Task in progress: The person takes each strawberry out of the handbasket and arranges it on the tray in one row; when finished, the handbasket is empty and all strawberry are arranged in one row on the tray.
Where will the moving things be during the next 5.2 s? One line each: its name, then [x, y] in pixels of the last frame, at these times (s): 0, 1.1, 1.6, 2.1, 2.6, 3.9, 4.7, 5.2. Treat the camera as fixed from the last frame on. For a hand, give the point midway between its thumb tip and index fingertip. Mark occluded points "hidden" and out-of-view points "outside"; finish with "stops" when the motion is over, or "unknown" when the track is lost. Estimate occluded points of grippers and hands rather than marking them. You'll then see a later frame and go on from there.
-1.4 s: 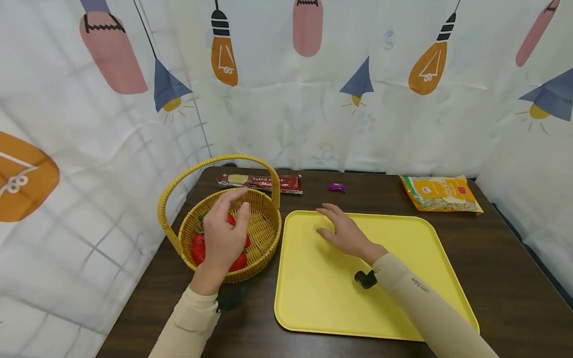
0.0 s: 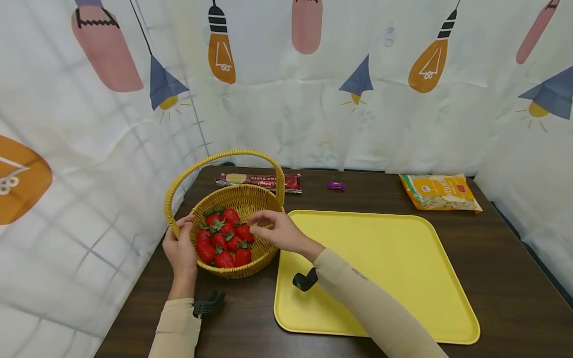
red strawberry: [242, 258] [242, 258] [245, 260] [244, 259] [242, 257] [284, 229] [301, 233] [301, 238]
right hand: [239, 226] [228, 253] [229, 260] [228, 259] [226, 255] [273, 225] [293, 228] [289, 232]

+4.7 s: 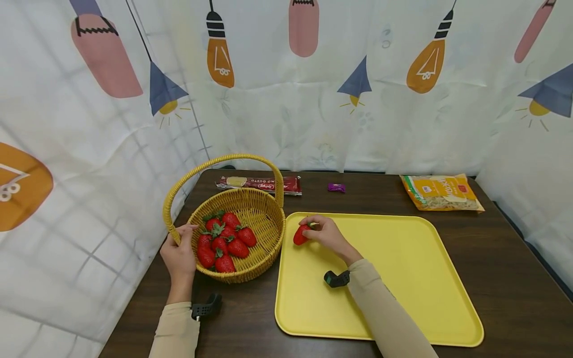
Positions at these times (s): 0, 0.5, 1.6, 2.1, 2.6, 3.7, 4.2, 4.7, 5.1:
right hand: [293, 231] [289, 235] [282, 235] [285, 232] [292, 217] [215, 244] [212, 259] [213, 268] [215, 271]

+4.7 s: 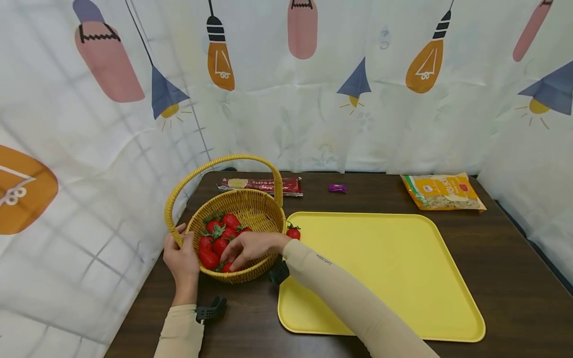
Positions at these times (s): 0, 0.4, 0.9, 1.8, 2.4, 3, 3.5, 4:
red strawberry: [228, 266] [230, 266] [233, 251] [267, 233] [297, 230] [313, 233] stops
right hand: [216, 269] [218, 272] [213, 258] [248, 228] [284, 224] [303, 229] [303, 232] [303, 234]

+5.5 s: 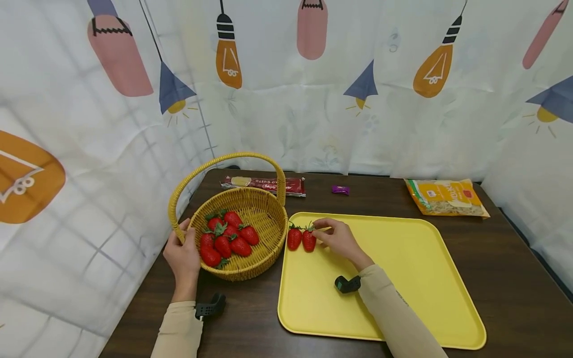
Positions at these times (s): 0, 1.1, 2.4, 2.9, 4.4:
red strawberry: [250, 235] [250, 235] [251, 237] [248, 245] [261, 230]
right hand: [304, 232] [249, 219] [233, 232] [233, 244] [246, 225]

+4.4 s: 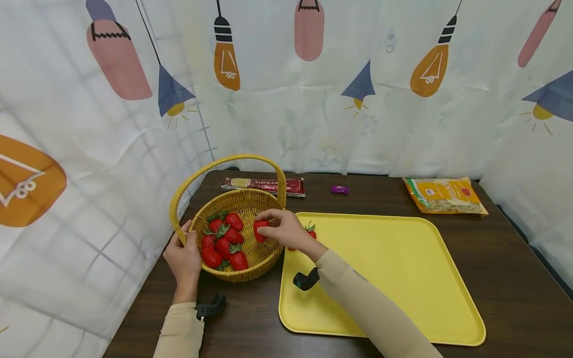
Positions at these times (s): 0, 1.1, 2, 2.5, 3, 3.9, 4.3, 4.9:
red strawberry: [261, 231] [324, 229] [325, 238] stops
right hand: [246, 226] [313, 225] [318, 236] [317, 236] [316, 235] [324, 226] [321, 220] [259, 226]

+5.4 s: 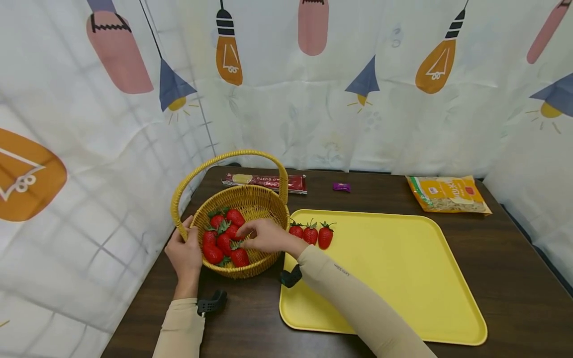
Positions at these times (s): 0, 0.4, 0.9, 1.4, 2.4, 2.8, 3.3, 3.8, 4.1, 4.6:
red strawberry: [240, 258] [240, 258] [239, 260] [239, 248] [287, 235] [309, 235] [338, 230] [345, 233] stops
right hand: [229, 243] [224, 251] [226, 266] [222, 254] [274, 230] [300, 230] [330, 226] [337, 229] stops

